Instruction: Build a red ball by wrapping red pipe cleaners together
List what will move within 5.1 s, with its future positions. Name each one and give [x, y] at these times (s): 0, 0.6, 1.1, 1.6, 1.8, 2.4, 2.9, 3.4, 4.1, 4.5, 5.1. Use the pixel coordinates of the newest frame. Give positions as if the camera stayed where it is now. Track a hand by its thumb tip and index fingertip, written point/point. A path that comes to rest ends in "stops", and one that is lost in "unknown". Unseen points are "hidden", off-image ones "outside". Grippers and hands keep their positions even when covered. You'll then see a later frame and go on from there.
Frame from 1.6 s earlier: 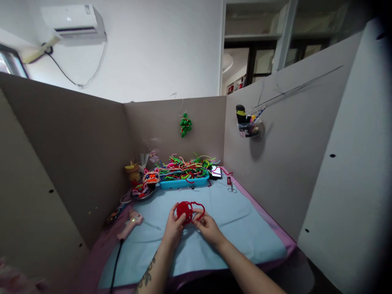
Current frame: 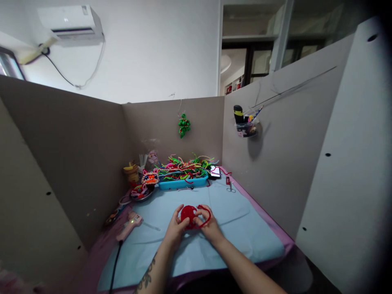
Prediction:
left hand: [189, 217]/[184, 205] [190, 218]/[185, 205] [183, 212]/[178, 204] [193, 220]/[186, 208] [194, 221]/[187, 209] [191, 218]/[185, 207] [191, 217]/[184, 206] [191, 217]/[184, 206] [191, 217]/[184, 206] [191, 217]/[185, 207] [192, 221]/[188, 208]
right hand: [196, 219]/[195, 216] [194, 218]/[195, 214] [192, 225]/[190, 216] [205, 208]/[206, 208] [204, 207]/[204, 207] [193, 221]/[192, 221] [192, 222]/[190, 222] [190, 228]/[187, 214] [191, 225]/[189, 215] [197, 214]/[197, 214] [196, 215]/[198, 219]

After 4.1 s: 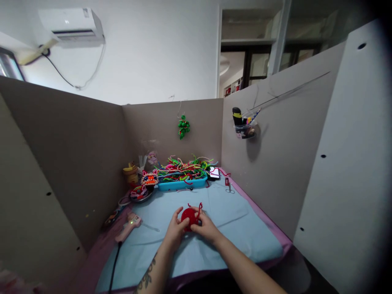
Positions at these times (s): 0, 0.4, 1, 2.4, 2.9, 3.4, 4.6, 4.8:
red pipe cleaner ball: [189, 217] [189, 220] [190, 222] [189, 213] [188, 214] [188, 215] [185, 213] [179, 211]
left hand: [190, 218]/[184, 207] [190, 218]/[184, 208] [191, 221]/[187, 209] [194, 223]/[191, 211] [190, 218]/[190, 212] [190, 218]/[190, 212] [179, 215]/[178, 210] [174, 213]/[172, 209]
right hand: [191, 226]/[188, 216] [196, 215]/[196, 215] [196, 215]/[197, 220] [195, 214]/[194, 219] [193, 214]/[195, 216] [195, 219]/[191, 222] [199, 226]/[190, 219] [194, 230]/[187, 227]

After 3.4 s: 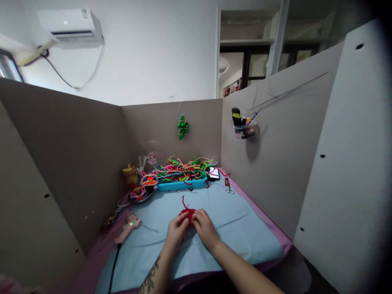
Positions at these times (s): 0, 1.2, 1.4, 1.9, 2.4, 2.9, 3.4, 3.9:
red pipe cleaner ball: [188, 216] [184, 214] [179, 212] [184, 213] [191, 218] [192, 221] [190, 219] [190, 219]
left hand: [190, 218]/[190, 213] [179, 216]/[178, 211] [174, 214]/[172, 210] [182, 215]/[180, 210] [188, 222]/[187, 216] [189, 224]/[187, 219] [187, 221]/[186, 215] [187, 221]/[186, 216]
right hand: [195, 220]/[191, 223] [199, 227]/[190, 220] [194, 231]/[187, 228] [208, 207]/[206, 207] [201, 210]/[199, 210] [198, 214]/[197, 214] [200, 214]/[198, 212] [200, 218]/[197, 218]

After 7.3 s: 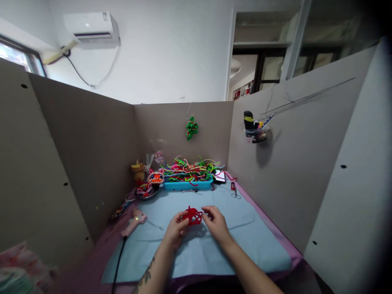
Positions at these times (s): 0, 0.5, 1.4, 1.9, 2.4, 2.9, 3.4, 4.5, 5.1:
red pipe cleaner ball: [193, 216] [194, 216] [187, 210] [188, 211] [187, 211] [188, 212] [188, 212] [191, 214] [190, 216]
right hand: [203, 214]/[200, 211] [201, 213]/[203, 213] [191, 218]/[192, 220] [192, 216]/[195, 221] [195, 216]/[195, 219] [191, 231]/[191, 230] [199, 214]/[193, 214] [196, 216]/[194, 217] [194, 219]/[195, 224]

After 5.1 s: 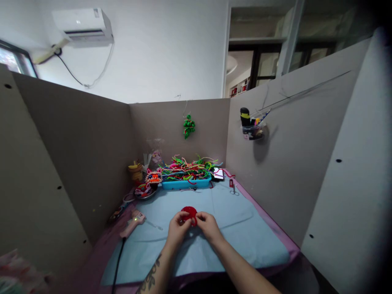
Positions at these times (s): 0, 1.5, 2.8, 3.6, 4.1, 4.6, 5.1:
red pipe cleaner ball: [189, 215] [186, 211] [192, 212] [194, 207] [187, 211] stops
left hand: [192, 219]/[189, 215] [186, 213]/[183, 210] [194, 222]/[191, 214] [193, 218]/[188, 207] [188, 213]/[186, 207] [188, 215]/[184, 208] [186, 213]/[183, 208]
right hand: [193, 217]/[194, 222] [206, 209]/[207, 202] [197, 212]/[195, 216] [199, 210]/[198, 212] [196, 213]/[197, 214] [197, 211]/[196, 213] [199, 212]/[198, 207]

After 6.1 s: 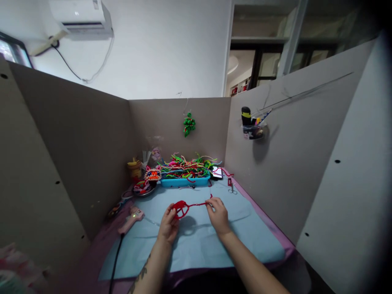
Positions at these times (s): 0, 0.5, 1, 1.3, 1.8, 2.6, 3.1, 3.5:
red pipe cleaner ball: [181, 210] [185, 211] [188, 213] [188, 213] [185, 211] [184, 210] [177, 208] [183, 210]
left hand: [176, 209]/[174, 206] [181, 211]/[179, 206] [185, 213]/[183, 207] [185, 213]/[183, 207] [182, 210]/[180, 206] [187, 213]/[184, 208] [179, 208]/[175, 205] [185, 211]/[182, 207]
right hand: [208, 204]/[204, 203] [197, 207]/[200, 206] [195, 214]/[196, 210] [192, 215]/[193, 208] [201, 219]/[198, 206] [192, 218]/[188, 222] [195, 221]/[192, 215] [193, 211]/[190, 211]

